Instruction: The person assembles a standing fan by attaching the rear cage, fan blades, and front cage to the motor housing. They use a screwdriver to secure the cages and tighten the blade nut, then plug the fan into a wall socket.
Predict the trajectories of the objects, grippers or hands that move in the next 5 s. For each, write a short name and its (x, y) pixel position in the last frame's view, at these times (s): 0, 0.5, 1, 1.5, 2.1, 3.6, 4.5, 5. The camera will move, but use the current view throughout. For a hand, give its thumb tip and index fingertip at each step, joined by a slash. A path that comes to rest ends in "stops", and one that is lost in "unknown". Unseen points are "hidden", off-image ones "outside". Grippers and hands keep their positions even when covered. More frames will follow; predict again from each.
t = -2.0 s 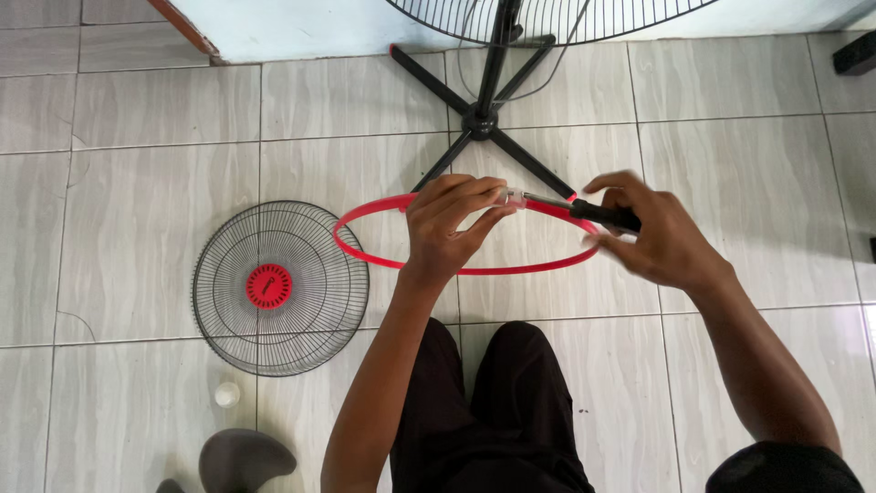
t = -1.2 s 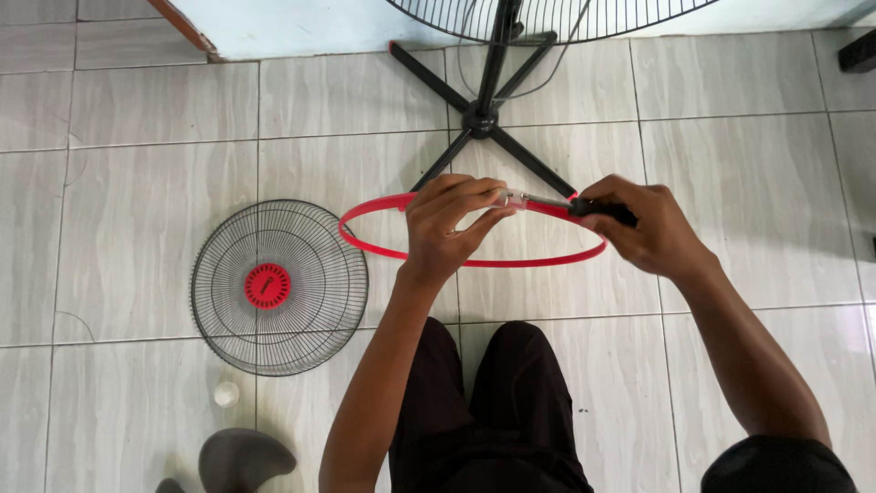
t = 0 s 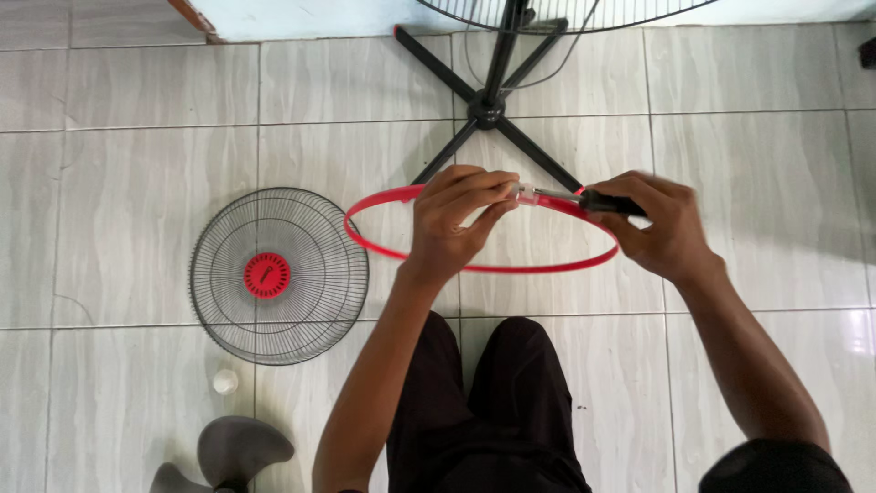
red plastic fan rim ring: (482, 229) (485, 213) (491, 216) (477, 209) (474, 202) (484, 193) (466, 212) (472, 211)
black-handled screwdriver: (591, 201) (597, 200) (597, 203) (594, 203) (590, 198) (624, 182) (527, 247) (505, 266)
left hand: (517, 201)/(509, 191) (517, 199)/(516, 190) (516, 195)/(514, 189) (515, 192)/(514, 185) (514, 191)/(516, 182) (513, 196)/(511, 179) (506, 186)/(502, 177) (518, 181)/(515, 173)
right hand: (591, 210)/(593, 187) (598, 207)/(597, 191) (600, 212)/(609, 192) (597, 220)/(612, 187) (597, 209)/(604, 193) (634, 193)/(627, 190) (527, 254)/(531, 250) (587, 214)/(596, 173)

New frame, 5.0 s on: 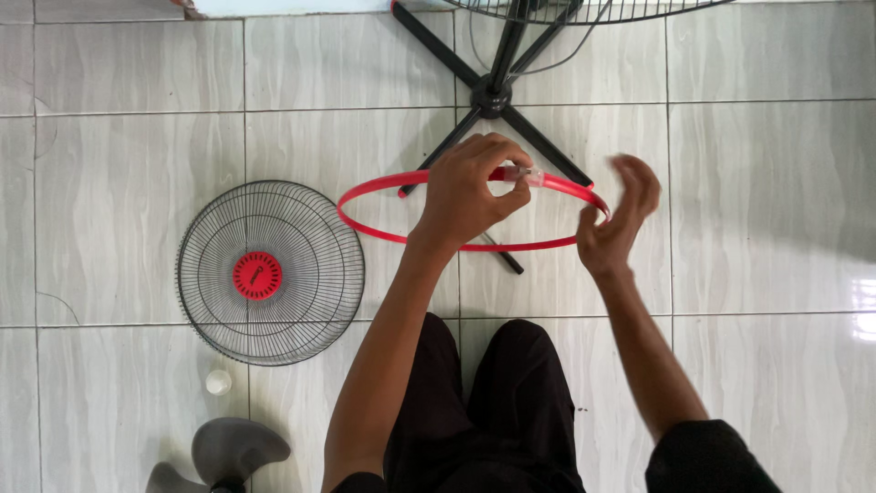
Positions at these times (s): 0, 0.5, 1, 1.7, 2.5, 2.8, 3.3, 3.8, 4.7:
red plastic fan rim ring: (474, 210) (516, 147) (553, 182) (517, 175) (500, 187) (523, 178) (560, 211) (578, 177) (616, 2)
black-handled screwdriver: (504, 253) (504, 253) (504, 253) (504, 253) (521, 247) (594, 222) (682, 278) (814, 216) (800, 60)
left hand: (524, 178)/(522, 169) (539, 120)/(534, 79) (445, 136)/(450, 91) (428, 153)/(433, 121) (413, 158)/(418, 130) (413, 151)/(416, 122) (452, 163)/(467, 122) (433, 131)/(440, 92) outside
right hand: (597, 210)/(610, 166) (679, 134)/(671, 100) (695, 117)/(694, 79) (613, 171)/(648, 157) (514, 249)/(516, 246) (571, 206)/(592, 199) (606, 179)/(632, 145) (685, 91)/(716, 76) (719, 53)/(697, 56)

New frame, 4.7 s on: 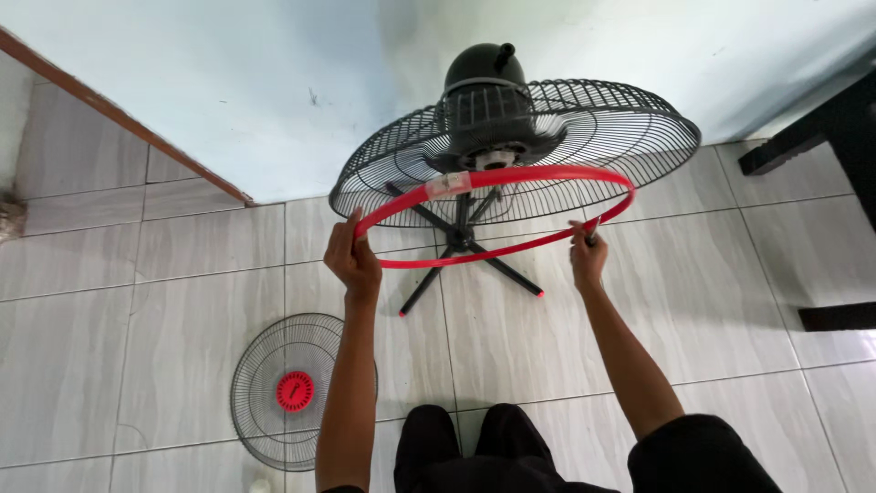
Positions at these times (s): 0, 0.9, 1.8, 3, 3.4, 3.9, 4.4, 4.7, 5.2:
red plastic fan rim ring: (493, 216) (490, 200) (500, 194) (506, 212) (501, 195) (507, 195) (501, 184) (502, 173) (502, 176)
black-handled screwdriver: (591, 236) (581, 242) (580, 224) (551, 230) (554, 229) (557, 230) (556, 227) (563, 225) (593, 235)
left hand: (357, 226)/(358, 205) (404, 262)/(366, 242) (413, 228)/(416, 217) (427, 233)/(426, 229) (420, 230)/(425, 225) (421, 229)/(424, 223) (415, 230)/(422, 225) (413, 228)/(416, 240) (391, 229)/(394, 225)
right hand: (575, 223)/(566, 224) (566, 227)/(555, 234) (567, 212)/(560, 205) (542, 214)/(540, 218) (540, 217)/(540, 215) (541, 214)/(542, 210) (543, 215)/(547, 209) (546, 213)/(544, 212) (578, 211)/(577, 204)

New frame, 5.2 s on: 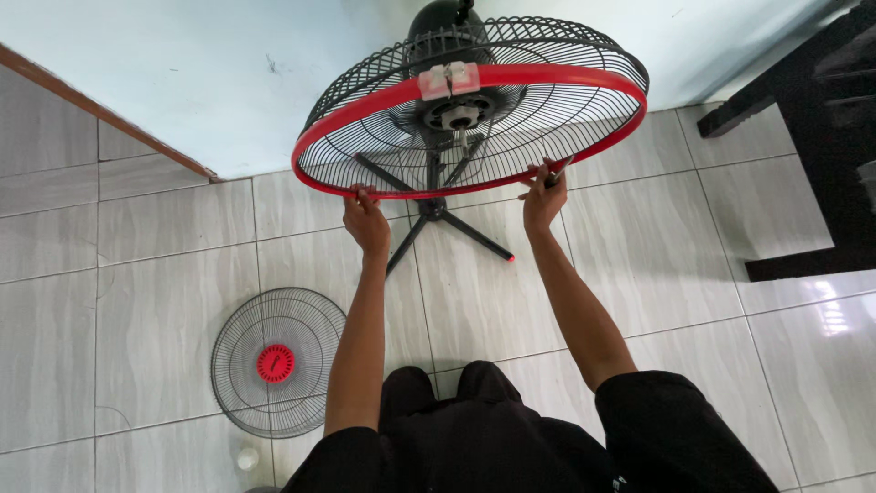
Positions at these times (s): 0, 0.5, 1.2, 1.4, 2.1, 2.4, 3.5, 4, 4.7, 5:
red plastic fan rim ring: (469, 131) (467, 129) (469, 130) (470, 128) (475, 121) (476, 121) (473, 118) (457, 119) (465, 140) (465, 118)
black-handled screwdriver: (553, 177) (567, 175) (598, 169) (617, 163) (638, 150) (651, 138) (651, 96) (640, 91) (602, 72) (618, 84)
left hand: (360, 188)/(363, 184) (346, 190)/(347, 187) (324, 183)/(329, 175) (313, 183)/(319, 168) (299, 174)/(300, 156) (297, 167)/(289, 142) (341, 68)/(341, 48) (370, 63)/(369, 37) (412, 39)/(411, 13) (420, 55)/(422, 28)
right hand: (543, 166)/(543, 159) (557, 163)/(552, 158) (588, 152)/(588, 140) (608, 144)/(608, 129) (624, 128)/(616, 124) (643, 115)/(636, 111) (636, 68)/(639, 39) (632, 69)/(630, 32) (582, 24)/(585, 12) (574, 39)/(584, 16)

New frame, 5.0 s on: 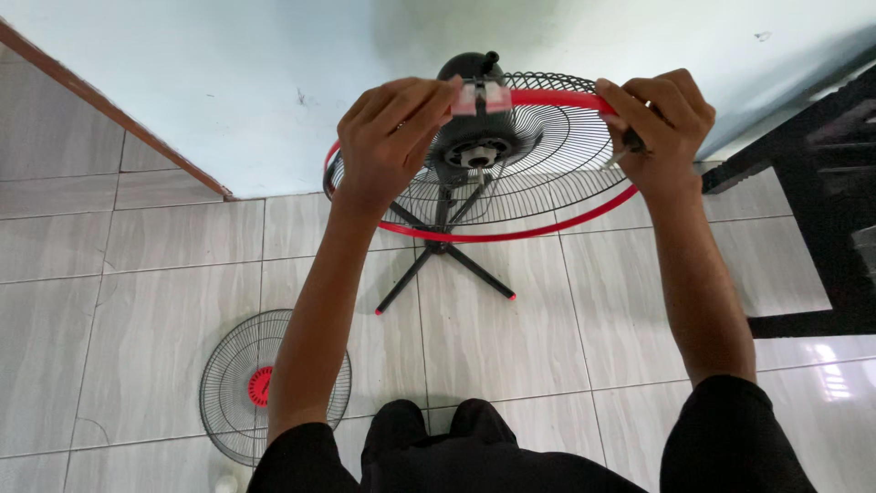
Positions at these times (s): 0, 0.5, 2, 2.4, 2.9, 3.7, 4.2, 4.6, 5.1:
red plastic fan rim ring: (486, 164) (481, 166) (501, 171) (509, 167) (511, 156) (525, 152) (536, 151) stops
black-handled screwdriver: (628, 145) (616, 147) (669, 163) (682, 172) (641, 190) (600, 207) (574, 212) (570, 214) (561, 214)
left hand: (451, 108)/(456, 85) (432, 119)/(444, 104) (331, 216)/(332, 205) (340, 223)/(336, 214) (360, 230)/(359, 221) (385, 236)/(376, 222) (403, 235)/(398, 226) stops
right hand: (590, 103)/(600, 85) (589, 100)/(597, 85) (656, 127)/(659, 123) (670, 138)/(677, 123) (635, 166)/(629, 156) (586, 191)/(582, 184) (557, 204)/(562, 185) (554, 201)/(554, 188) (545, 199)/(547, 185)

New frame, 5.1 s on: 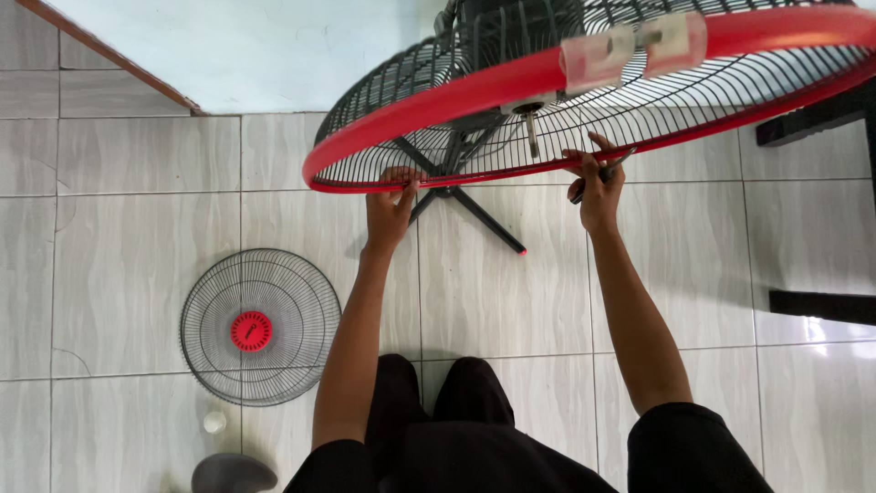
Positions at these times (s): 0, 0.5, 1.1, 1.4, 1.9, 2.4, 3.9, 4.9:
red plastic fan rim ring: (595, 99) (599, 78) (577, 68) (582, 67) (585, 70) (572, 67) (552, 77) hidden
black-handled screwdriver: (604, 174) (605, 168) (573, 171) (574, 172) (579, 172) (582, 183) (530, 204) (390, 349)
left hand: (416, 181)/(413, 174) (402, 188)/(395, 172) (411, 180)/(403, 162) (414, 183)/(408, 173) (340, 179)/(342, 175) (367, 181)/(362, 164) (408, 177)/(411, 167) (354, 361)/(354, 356)
right hand: (589, 154)/(593, 136) (591, 149)/(593, 134) (555, 158)/(562, 140) (558, 159)/(563, 150) (562, 161)/(564, 148) (574, 164)/(578, 148) (522, 181)/(526, 165) (384, 352)/(387, 339)

